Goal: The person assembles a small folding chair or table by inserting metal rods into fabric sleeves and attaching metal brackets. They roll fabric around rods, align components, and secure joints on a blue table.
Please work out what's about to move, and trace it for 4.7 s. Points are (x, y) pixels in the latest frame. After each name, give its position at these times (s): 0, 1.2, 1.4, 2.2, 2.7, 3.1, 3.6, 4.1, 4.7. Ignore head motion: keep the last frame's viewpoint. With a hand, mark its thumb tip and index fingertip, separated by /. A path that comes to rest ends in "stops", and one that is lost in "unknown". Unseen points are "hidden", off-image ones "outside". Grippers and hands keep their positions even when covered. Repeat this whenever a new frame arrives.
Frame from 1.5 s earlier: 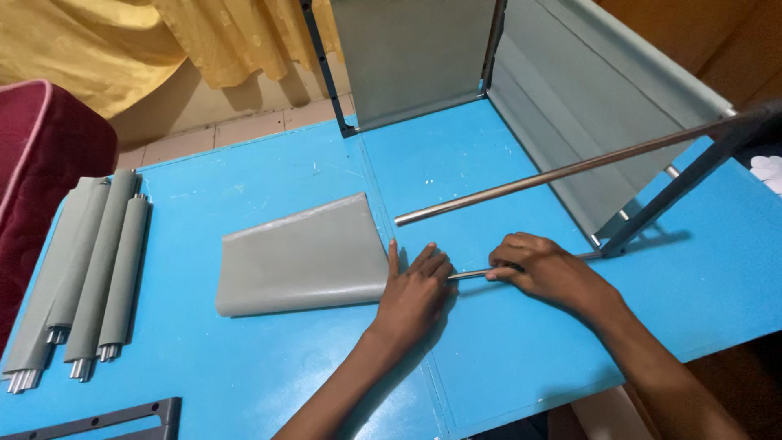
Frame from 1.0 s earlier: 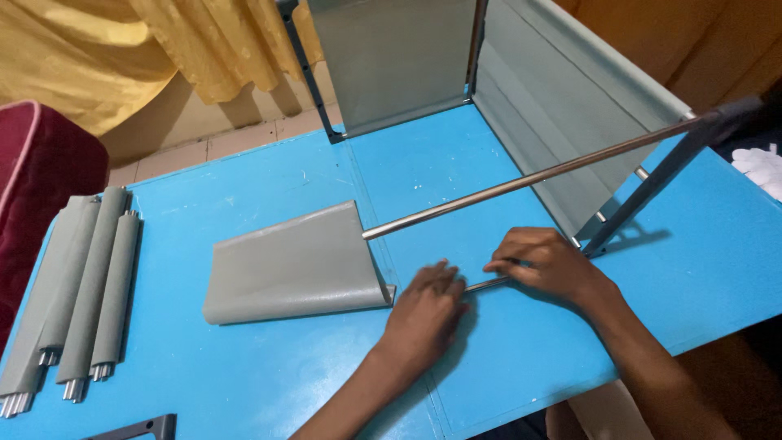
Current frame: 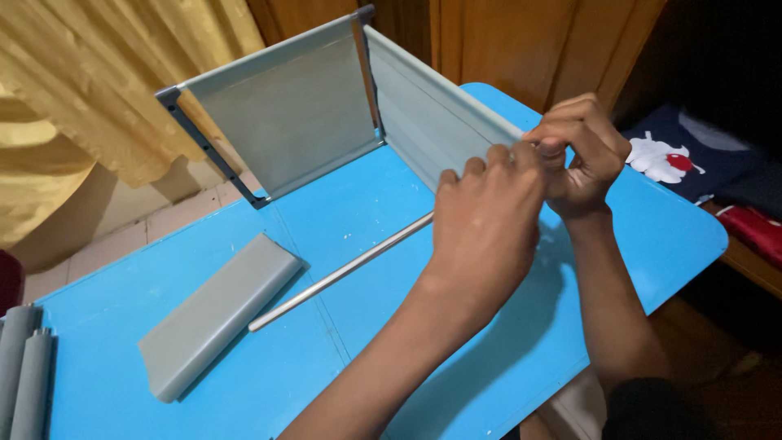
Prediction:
silver metal rod: (397, 237) (393, 234) (396, 232) (381, 220) (382, 220) (384, 235) (391, 241) (389, 225) (388, 224)
dark gray plastic side bracket: (546, 183) (529, 217) stops
left hand: (509, 214)/(517, 174) (526, 170)/(515, 163) (525, 167)/(516, 155) (523, 175)/(513, 154) (522, 177)/(510, 154) (514, 175)/(502, 169) (513, 174)/(505, 168) (502, 176)/(492, 169) (518, 163)/(494, 166)
right hand: (536, 140)/(536, 134) (562, 148)/(545, 137) (561, 146)/(546, 131) (555, 143)/(540, 139) (551, 144)/(538, 139) (549, 141)/(535, 140) (552, 138)/(526, 142) stops

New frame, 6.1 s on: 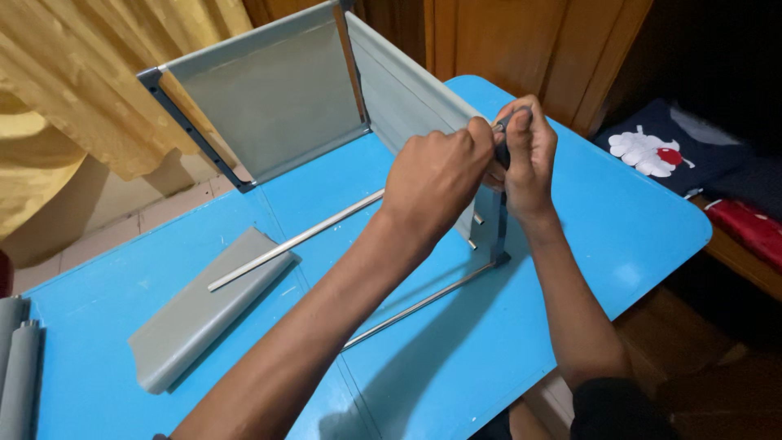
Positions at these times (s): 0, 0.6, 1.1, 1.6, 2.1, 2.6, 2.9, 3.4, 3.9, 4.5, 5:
silver metal rod: (354, 208) (316, 252) (355, 206) (299, 267) (360, 221) (317, 256) (362, 219) (354, 224) (355, 222) (356, 227) (363, 213)
dark gray plastic side bracket: (501, 200) (499, 205) (500, 204) (498, 205) (503, 203) (501, 201) (509, 199) (521, 200) (514, 199) (513, 197) (504, 196)
left hand: (483, 149)/(466, 155) (494, 139)/(471, 177) (495, 146)/(465, 155) (500, 132)/(475, 160) (482, 157)/(475, 152) (500, 126)/(482, 155) (485, 159)/(490, 131) (487, 165)/(489, 142) (482, 169)/(482, 152) (503, 148)/(482, 154) (496, 164)/(478, 149)
right hand: (525, 119)/(504, 132) (522, 121)/(500, 137) (528, 118)/(504, 133) (525, 117)/(500, 136) (533, 119)/(507, 137) (530, 116)/(502, 134) (536, 116)/(509, 132) (541, 113)/(510, 130) (534, 113)/(504, 132) (536, 115)/(511, 134) (529, 118)/(502, 131)

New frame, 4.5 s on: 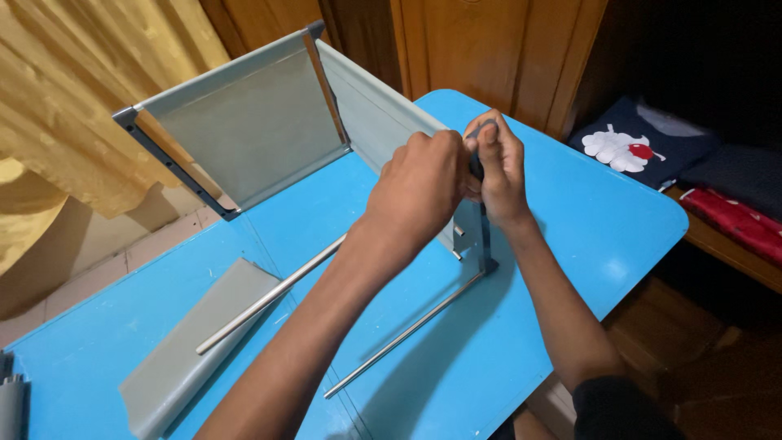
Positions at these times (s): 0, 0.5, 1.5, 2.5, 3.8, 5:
silver metal rod: (330, 251) (337, 235) (338, 244) (340, 240) (329, 248) (333, 245)
dark gray plastic side bracket: (480, 208) (472, 207) (459, 225) (459, 220) (458, 224) (456, 227)
left hand: (465, 162)/(446, 169) (461, 177)/(443, 164) (442, 176)/(443, 151) (439, 176)/(434, 158) (435, 179)/(433, 158) (442, 173)/(430, 172)
right hand: (493, 129)/(473, 147) (486, 131)/(465, 144) (477, 138)/(459, 150) (476, 137)/(458, 151) (469, 141)/(455, 155) (470, 141)/(457, 152)

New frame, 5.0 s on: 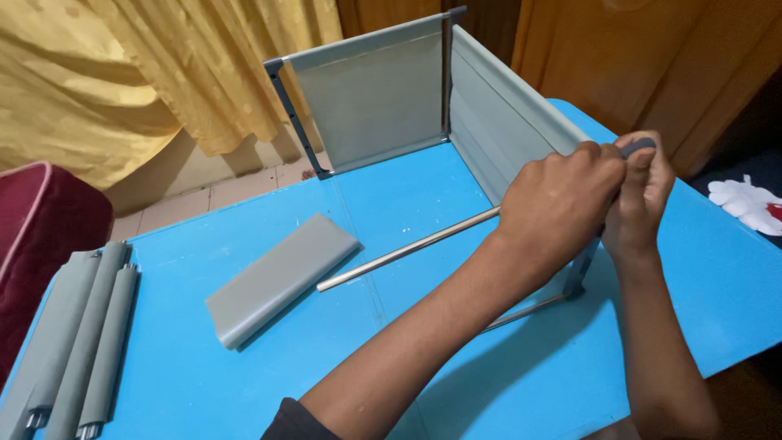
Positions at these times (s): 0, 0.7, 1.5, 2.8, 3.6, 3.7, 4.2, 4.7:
left hand: (611, 181)/(594, 177) (594, 183)/(590, 165) (593, 182)/(583, 178) (592, 188)/(611, 143) (594, 184)/(607, 144) (593, 186)/(607, 143) (589, 186)/(592, 160) (589, 186)/(596, 160)

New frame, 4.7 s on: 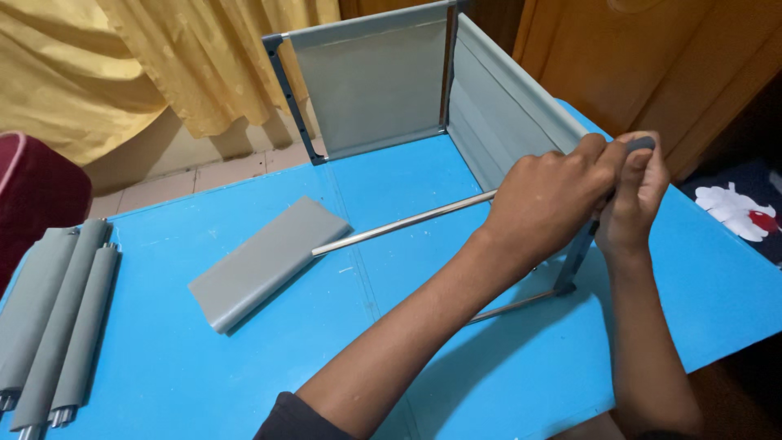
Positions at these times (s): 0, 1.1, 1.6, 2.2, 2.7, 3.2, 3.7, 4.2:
silver metal rod: (462, 204) (443, 218) (443, 208) (323, 283) (444, 221) (384, 260) (359, 310) (361, 313)
dark gray plastic side bracket: (589, 230) (588, 225) (601, 227) (603, 225) (606, 220) (598, 218) (596, 214) (600, 203)
left hand: (589, 181)/(598, 155) (603, 176)/(589, 169) (588, 176)/(592, 162) (632, 146)/(613, 190) (598, 169)/(574, 171) (543, 208)/(517, 219) (407, 283)/(415, 264) (427, 279)/(421, 270)
right hand: (648, 155)/(615, 159) (645, 153)/(608, 155) (659, 152)/(618, 157) (654, 150)/(612, 158) (662, 144)/(617, 153) (654, 146)/(612, 151) (633, 157)/(616, 146) (610, 204)/(639, 172)

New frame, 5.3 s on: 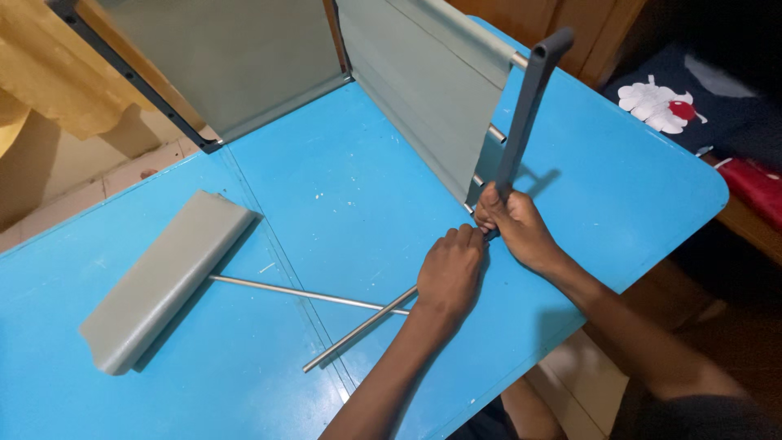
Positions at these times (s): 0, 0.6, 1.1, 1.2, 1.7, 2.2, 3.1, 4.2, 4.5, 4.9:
silver metal rod: (395, 304) (398, 309) (390, 314) (386, 317) (358, 338) (210, 368) (192, 410) (204, 410) (217, 408) (214, 414)
dark gray plastic side bracket: (518, 137) (530, 135) (540, 139) (548, 143) (526, 149) (333, 181) (280, 216) (270, 220) (267, 226) (255, 214)
left hand: (483, 248)/(475, 246) (483, 248)/(477, 254) (486, 240)/(476, 259) (486, 237)/(478, 255) (469, 265)/(463, 273) (337, 322)/(333, 318) (321, 348)/(311, 336) (318, 344)/(315, 330) (320, 345)/(316, 335) (318, 349)/(314, 337)
right hand: (493, 190)/(495, 216) (492, 189)/(499, 217) (492, 193)/(502, 221) (493, 196)/(501, 223) (486, 232)/(478, 240) (324, 271)/(327, 283) (311, 313)/(321, 316) (305, 302)/(316, 311) stops

